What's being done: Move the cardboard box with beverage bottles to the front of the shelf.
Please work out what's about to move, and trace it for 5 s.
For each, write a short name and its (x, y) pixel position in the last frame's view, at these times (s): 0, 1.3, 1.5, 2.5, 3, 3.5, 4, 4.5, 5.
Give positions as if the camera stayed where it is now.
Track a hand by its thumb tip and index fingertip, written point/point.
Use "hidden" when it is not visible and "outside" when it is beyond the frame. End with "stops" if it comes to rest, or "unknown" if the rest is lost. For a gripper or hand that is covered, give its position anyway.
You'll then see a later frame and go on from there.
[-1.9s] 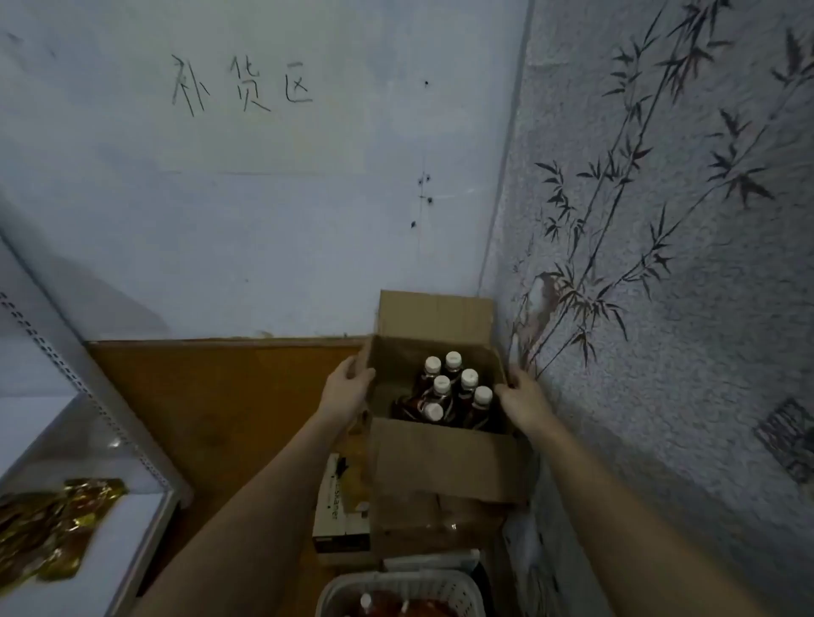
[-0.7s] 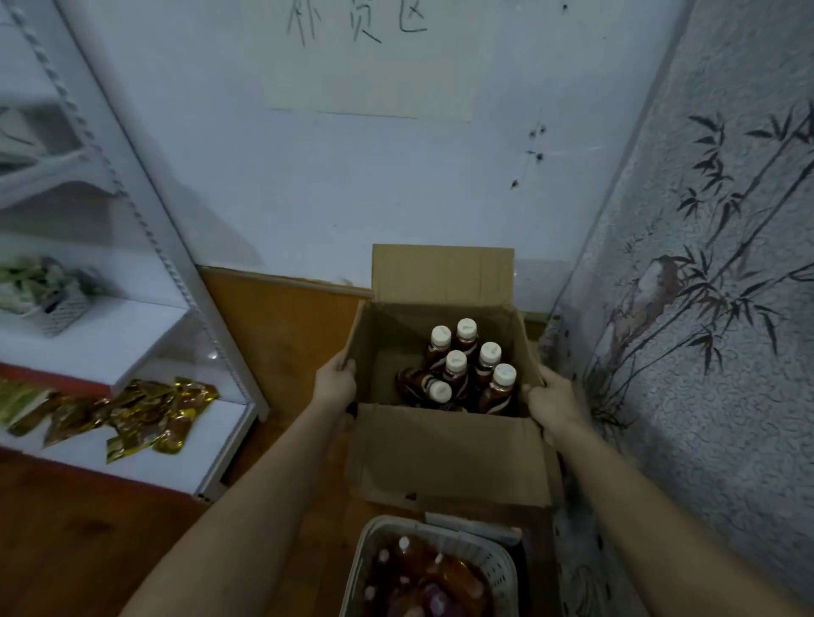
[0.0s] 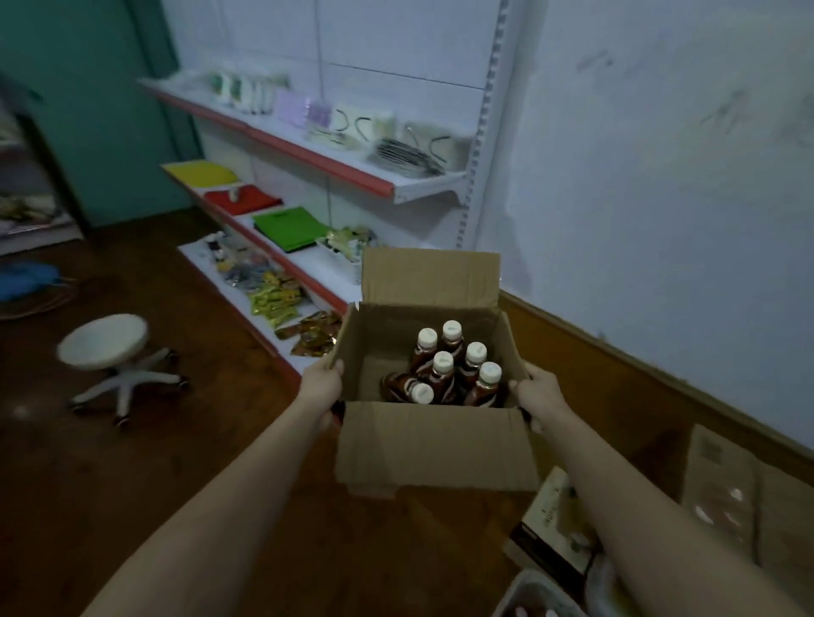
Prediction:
open cardboard box: (430, 371) (40, 269) (11, 261) outside outside outside outside outside outside
left hand: (338, 361)/(341, 352) outside outside outside outside outside outside outside outside
right hand: (514, 383)/(506, 354) (105, 247)/(84, 238) (76, 241)/(63, 237) outside outside outside outside outside outside

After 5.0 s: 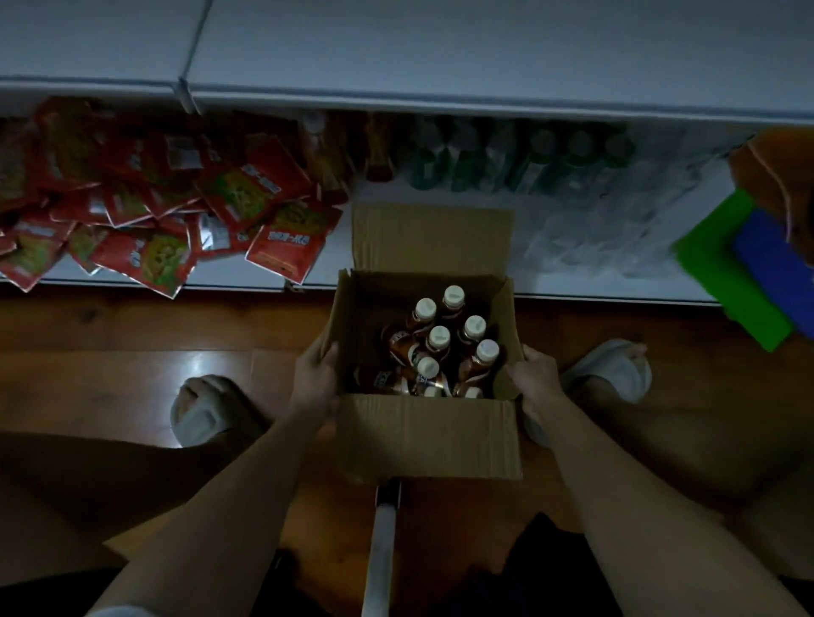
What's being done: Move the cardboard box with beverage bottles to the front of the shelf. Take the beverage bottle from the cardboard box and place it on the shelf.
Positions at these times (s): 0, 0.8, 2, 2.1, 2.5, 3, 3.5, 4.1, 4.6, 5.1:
open cardboard box: (427, 346) (418, 349) (416, 322) stops
Nescafe coffee bottle: (410, 351) (410, 351) (397, 344) (391, 338) (376, 307) (345, 184) outside outside outside outside
Nescafe coffee bottle: (434, 347) (434, 347) (448, 334) (451, 328) (467, 311) (495, 210) outside outside outside outside
left hand: (336, 348)/(342, 330) (333, 337)/(324, 309) (407, 340)/(409, 314) (403, 334)/(403, 308) (386, 296)/(376, 275) (330, 118)/(332, 78) outside outside outside outside
right hand: (502, 363)/(492, 346) (522, 347)/(510, 328) (447, 330)/(452, 311) (451, 322)/(457, 304) (477, 271)/(483, 255) (548, 71)/(512, 63) outside outside outside outside

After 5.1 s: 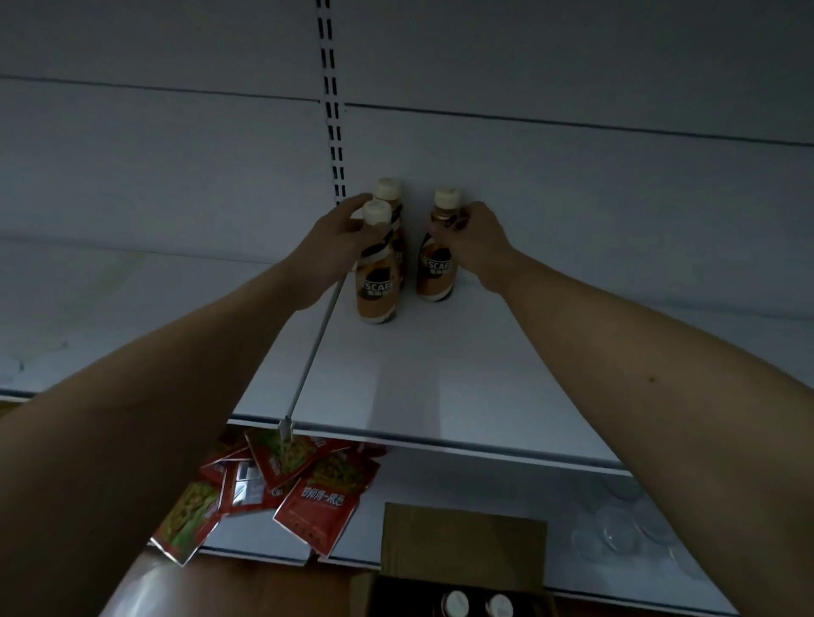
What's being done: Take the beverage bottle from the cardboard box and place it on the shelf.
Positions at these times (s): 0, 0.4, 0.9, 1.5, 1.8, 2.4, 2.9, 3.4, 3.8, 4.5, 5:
Nescafe coffee bottle: (439, 249) (439, 233) stops
Nescafe coffee bottle: outside outside outside outside outside outside outside outside outside (426, 616) (467, 472)
Nescafe coffee bottle: outside outside outside outside outside outside outside outside outside outside (609, 512)
left hand: (388, 224)/(384, 200) (376, 269)/(354, 273) (435, 569)/(430, 557) outside outside outside outside outside outside (444, 590)/(431, 535) (495, 422)/(461, 358)
right hand: (428, 225)/(451, 221) (455, 271)/(461, 290) (479, 556)/(498, 585) outside outside outside outside outside outside (568, 561)/(564, 531) (618, 390)/(607, 371)

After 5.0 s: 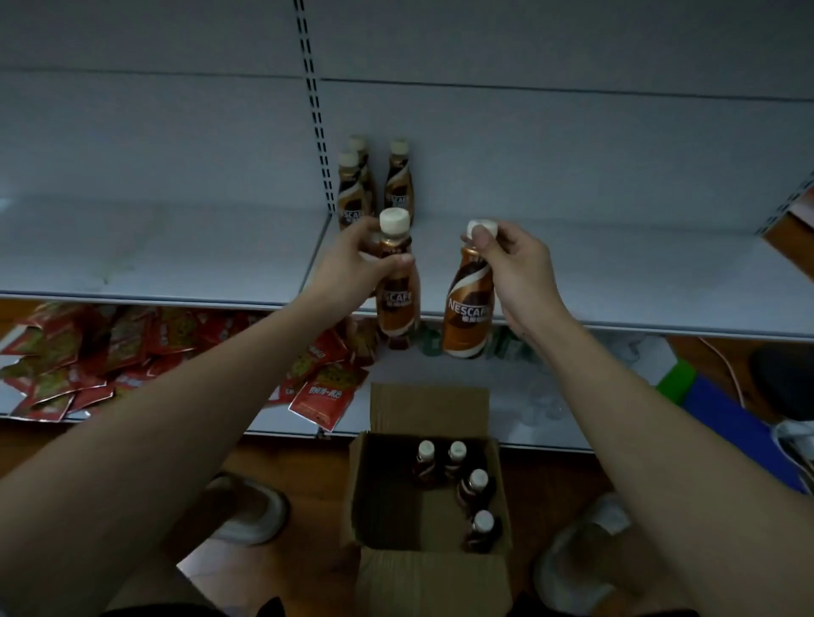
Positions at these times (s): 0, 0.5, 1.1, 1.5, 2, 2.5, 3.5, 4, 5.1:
Nescafe coffee bottle: (397, 282) (390, 222) (393, 216) (391, 215) (395, 211) (395, 210) (388, 200) stops
Nescafe coffee bottle: (471, 295) (461, 228) (448, 203) (439, 203) (439, 202) (438, 201) (433, 188) stops
left hand: (410, 255)/(395, 228) (404, 199)/(386, 175) (401, 192)/(386, 177) (394, 185)/(381, 176) (399, 178)/(382, 166) (412, 179)/(385, 173) (426, 306)/(424, 304) (420, 430)/(419, 419) (434, 453)/(424, 446)
right hand: (473, 230)/(470, 223) (471, 155)/(465, 151) (460, 147)/(452, 147) (450, 152)/(443, 154) (448, 152)/(442, 148) (440, 157)/(465, 140) (447, 290)/(457, 315) (467, 420)/(469, 426) (475, 486)/(465, 473)

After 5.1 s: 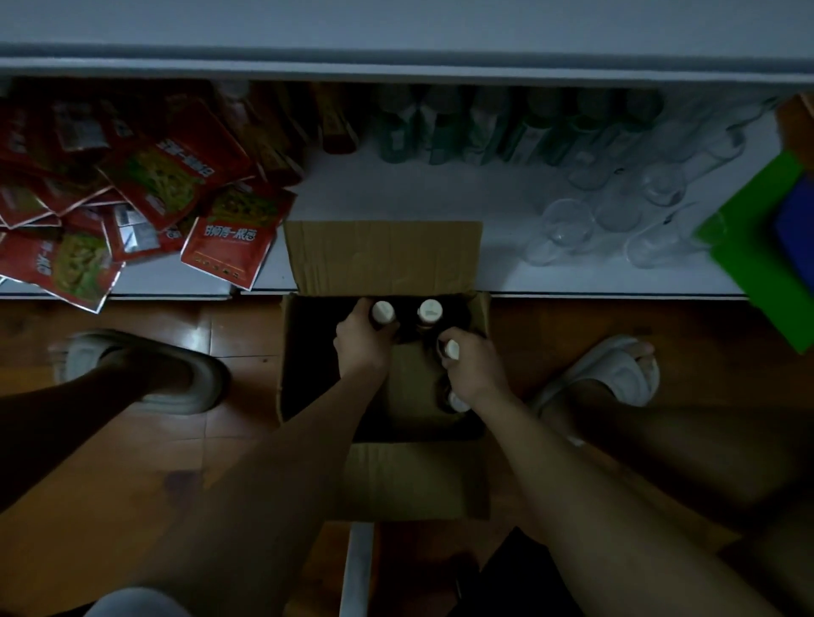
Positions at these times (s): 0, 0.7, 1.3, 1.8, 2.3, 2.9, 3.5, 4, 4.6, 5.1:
Nescafe coffee bottle: (383, 322) (342, 316) (309, 263) (291, 100) outside outside outside outside outside outside
Nescafe coffee bottle: (449, 352) (436, 348) (460, 290) (535, 139) outside outside outside outside outside outside
left hand: (395, 318)/(382, 307) (344, 313)/(328, 295) (308, 202)/(306, 163) outside unknown
right hand: (451, 354)/(440, 336) (432, 334)/(440, 311) (501, 216)/(484, 183) outside unknown

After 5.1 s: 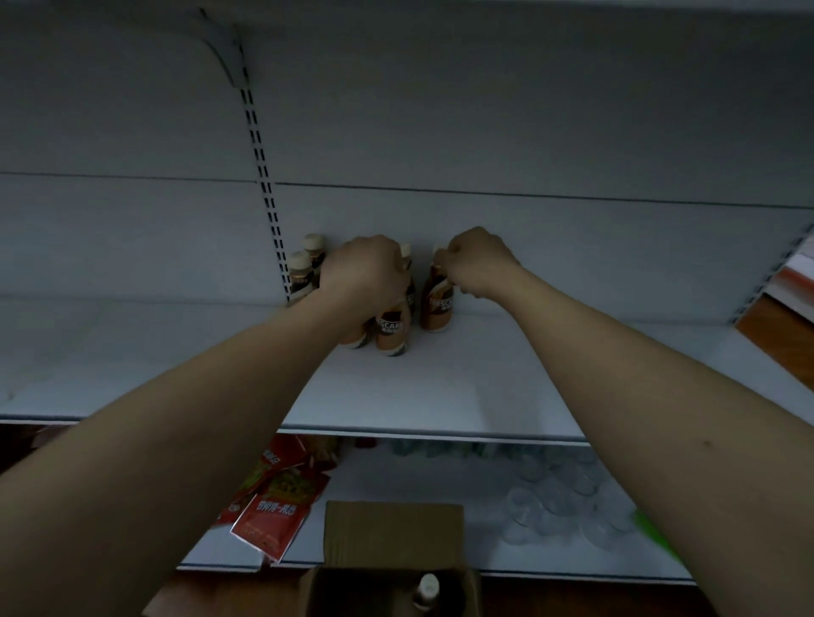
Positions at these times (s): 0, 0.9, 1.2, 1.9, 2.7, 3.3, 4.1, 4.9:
Nescafe coffee bottle: (426, 595) (426, 595) (426, 595) (426, 600) (387, 603) (382, 517) (427, 337) (435, 308)
Nescafe coffee bottle: outside outside outside outside outside (459, 553) (501, 346) (482, 293)
left hand: (400, 263)/(388, 270) (409, 527)/(416, 519) (407, 606)/(408, 594) (440, 599)/(427, 583) (396, 595)/(387, 580) (391, 496)/(387, 470) (447, 303)/(437, 289) (447, 273)/(433, 274)
right hand: (441, 254)/(453, 274) (442, 517)/(447, 533) outside/(456, 615) outside outside (458, 513)/(467, 489) (494, 303)/(501, 295) (475, 272)/(495, 273)

